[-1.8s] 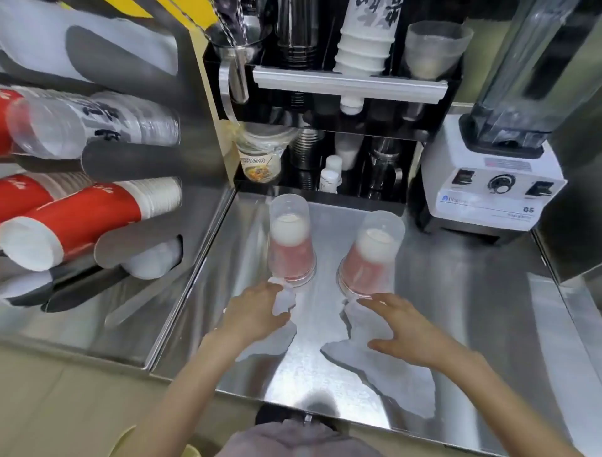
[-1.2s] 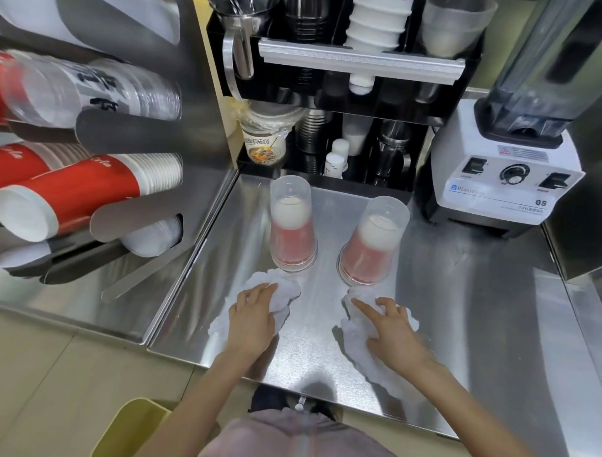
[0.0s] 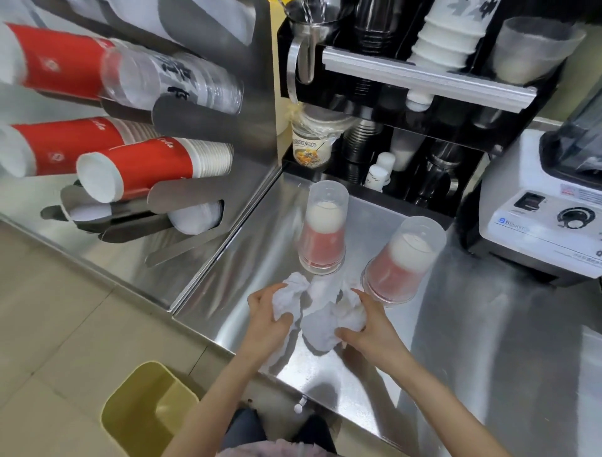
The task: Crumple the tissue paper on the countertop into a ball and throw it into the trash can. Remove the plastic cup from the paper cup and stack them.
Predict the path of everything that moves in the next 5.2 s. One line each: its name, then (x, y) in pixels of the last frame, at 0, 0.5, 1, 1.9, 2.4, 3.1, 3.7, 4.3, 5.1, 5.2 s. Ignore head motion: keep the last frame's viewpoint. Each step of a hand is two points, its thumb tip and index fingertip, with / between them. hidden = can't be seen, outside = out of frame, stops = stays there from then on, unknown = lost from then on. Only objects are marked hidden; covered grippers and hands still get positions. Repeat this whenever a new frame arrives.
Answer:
white tissue paper: (288, 303) (199, 353) (73, 452) (100, 448) (161, 426) (170, 416) (170, 416) (170, 416) hidden hidden
white tissue paper: (331, 320) (221, 340) (80, 431) (99, 416) (162, 411) hidden hidden hidden hidden hidden
left hand: (283, 313)/(287, 281) (169, 358)/(170, 327) outside outside/(64, 440) (134, 426)/(137, 427) (129, 427)/(119, 415) (41, 438)/(9, 414) outside (174, 305)/(165, 238) (217, 289)/(208, 226)
right hand: (338, 331)/(343, 291) (220, 338)/(213, 336) (73, 439)/(83, 410) (97, 413)/(95, 399) (159, 402)/(157, 398) (144, 416)/(145, 390) (64, 428)/(65, 377) outside (217, 310)/(245, 257) (256, 296)/(282, 252)

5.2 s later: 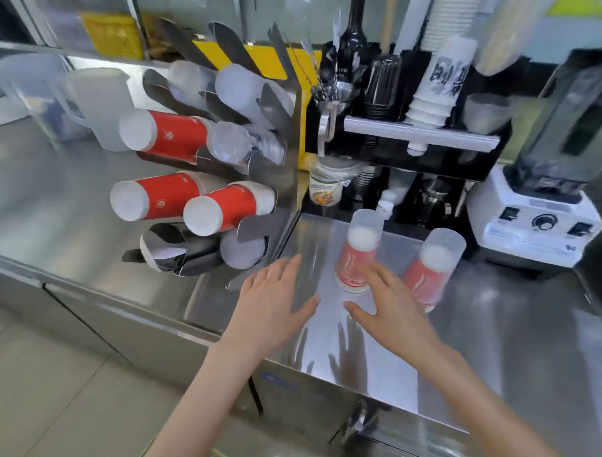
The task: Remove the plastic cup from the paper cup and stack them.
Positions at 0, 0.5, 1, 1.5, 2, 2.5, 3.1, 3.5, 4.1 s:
tall frosted plastic cup: (360, 247) (360, 247) (360, 247) (362, 244) (375, 204) (367, 238) (356, 273) (357, 276) (363, 276)
left hand: (318, 289)/(300, 243) (373, 249)/(352, 217) (372, 231)/(349, 198) (372, 234)/(363, 209) (388, 204)/(384, 172) (383, 238)/(370, 207) (365, 275)/(358, 246) (366, 279)/(351, 239) (450, 256)/(446, 216)
right hand: (344, 294)/(355, 259) (382, 260)/(387, 227) (370, 241)/(382, 210) (363, 237)/(372, 210) (373, 207)/(384, 175) (368, 242)/(374, 207) (355, 275)/(359, 248) (365, 285)/(370, 252) (443, 269)/(464, 241)

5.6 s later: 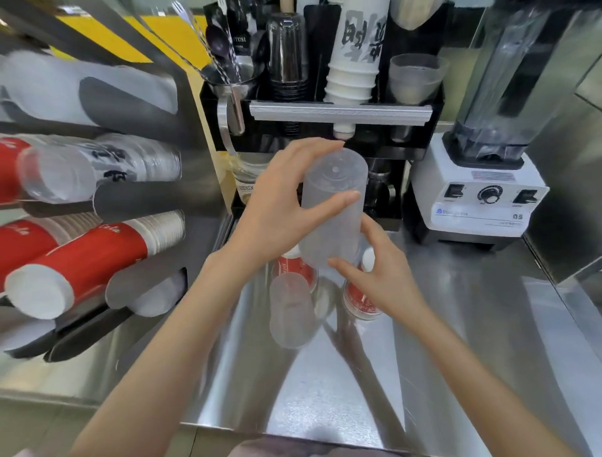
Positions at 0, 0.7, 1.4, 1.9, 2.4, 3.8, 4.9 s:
tall frosted plastic cup: (332, 207) (273, 303) (262, 320) stops
clear plastic cup: (295, 269) (295, 269) (295, 269) (295, 269) (289, 251) (359, 274) (359, 343)
left hand: (354, 190)/(342, 140) (284, 293)/(270, 253) (269, 286)/(259, 256) (285, 272)/(283, 233) (290, 257)/(291, 225) (349, 305)/(345, 258) (344, 358)/(342, 316)
right hand: (327, 257)/(345, 207) (276, 337)/(282, 288) (281, 328)/(280, 296) (289, 262)/(305, 224) (289, 251)/(300, 216) (361, 285)/(377, 228) (367, 353)/(380, 299)

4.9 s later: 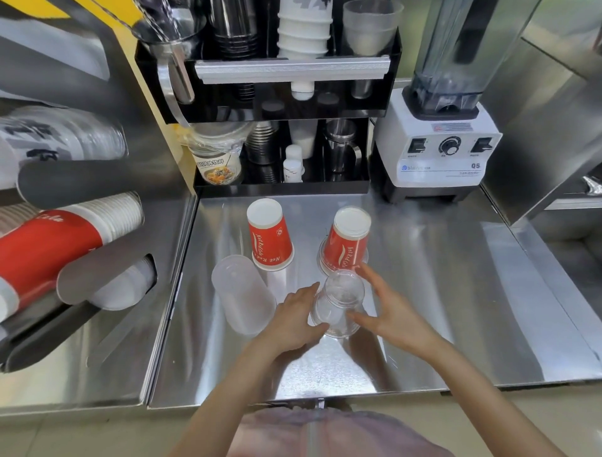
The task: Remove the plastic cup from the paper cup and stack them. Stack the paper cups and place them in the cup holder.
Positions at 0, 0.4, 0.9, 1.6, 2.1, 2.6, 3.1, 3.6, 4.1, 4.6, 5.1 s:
clear plastic cup: (345, 243) (345, 243) (347, 240) (355, 214) (359, 221) (345, 281) (341, 296) stops
red paper cup: (346, 242) (346, 242) (346, 242) (346, 242) (346, 242) (346, 242) (346, 242) (346, 242) (350, 229) (301, 153) (259, 204)
left hand: (326, 319)/(320, 280) (320, 267)/(313, 247) (345, 270)/(324, 236) (348, 267)/(328, 235) (363, 253)/(334, 198) (353, 300)/(335, 262) (349, 310)/(330, 269) (356, 233)/(348, 194) (358, 227)/(353, 189) (310, 145)/(297, 92) (263, 200)/(251, 159)
right hand: (347, 310)/(354, 258) (359, 249)/(372, 209) (343, 237)/(350, 201) (355, 212)/(367, 167) (363, 231)/(371, 168) (342, 293)/(343, 243) (337, 304)/(341, 256) (364, 249)/(376, 218) (348, 238)/(356, 206) (299, 166)/(304, 121) (258, 214)/(263, 176)

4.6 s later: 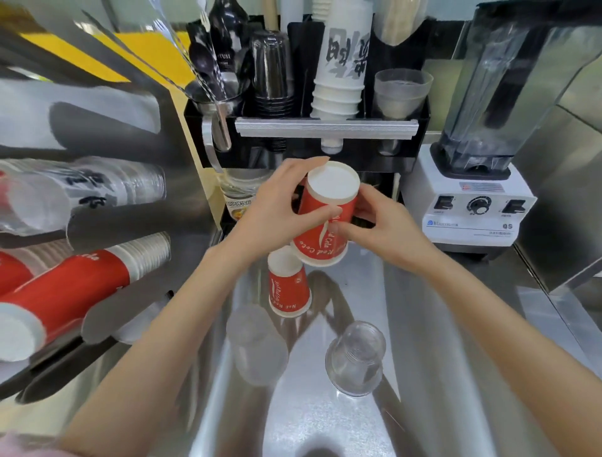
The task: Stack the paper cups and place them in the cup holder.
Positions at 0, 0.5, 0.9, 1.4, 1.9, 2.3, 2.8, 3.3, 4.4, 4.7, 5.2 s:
red paper cup: (288, 282) (288, 282) (288, 282) (273, 297) (270, 280) hidden hidden hidden hidden hidden hidden
red paper cup: (325, 213) (278, 253) (279, 274) (281, 276) (279, 256) (257, 217) (109, 233) outside (13, 317) (18, 313) (33, 306)
left hand: (335, 207)/(326, 157) (285, 251)/(277, 210) (283, 277)/(277, 242) (280, 301)/(269, 264) (282, 282)/(273, 252) (268, 252)/(245, 205) (151, 286)/(68, 216) outside (44, 339)/outside (28, 348)/outside (33, 353)/outside
right hand: (323, 225)/(331, 181) (279, 263)/(286, 225) (281, 286)/(288, 253) (277, 294)/(290, 248) (274, 273)/(284, 235) (254, 248)/(261, 190) (119, 289)/(106, 182) outside (44, 334)/outside (65, 316)/(16, 271) (80, 334)/(47, 274)

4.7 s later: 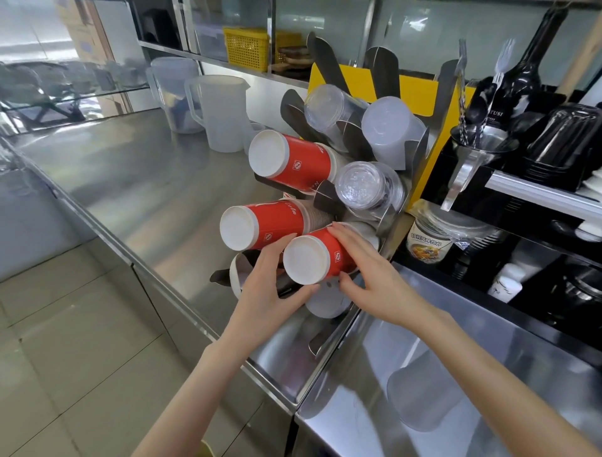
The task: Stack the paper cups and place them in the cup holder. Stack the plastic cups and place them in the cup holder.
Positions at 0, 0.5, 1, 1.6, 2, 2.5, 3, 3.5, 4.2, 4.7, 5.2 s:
tall frosted plastic cup: (423, 392) (423, 392) (423, 392) (427, 382) (431, 381) (469, 357) (514, 289) (466, 141) (398, 85) (397, 105) (392, 120)
left hand: (320, 284)/(301, 237) (357, 294)/(346, 234) (446, 359)/(445, 296) (432, 426)/(407, 341) (432, 419)/(415, 357) (478, 402)/(460, 351) (513, 335)/(484, 294) (460, 189)/(435, 142) (391, 134)/(384, 89) (396, 131)/(392, 75) (396, 142)/(392, 74)
right hand: (335, 273)/(326, 226) (357, 294)/(361, 239) (455, 358)/(471, 304) (428, 402)/(448, 351) (432, 403)/(447, 359) (477, 392)/(493, 335) (550, 348)/(558, 252) (476, 181)/(523, 64) (395, 104)/(420, 25) (392, 129)/(412, 72) (387, 144)/(412, 91)

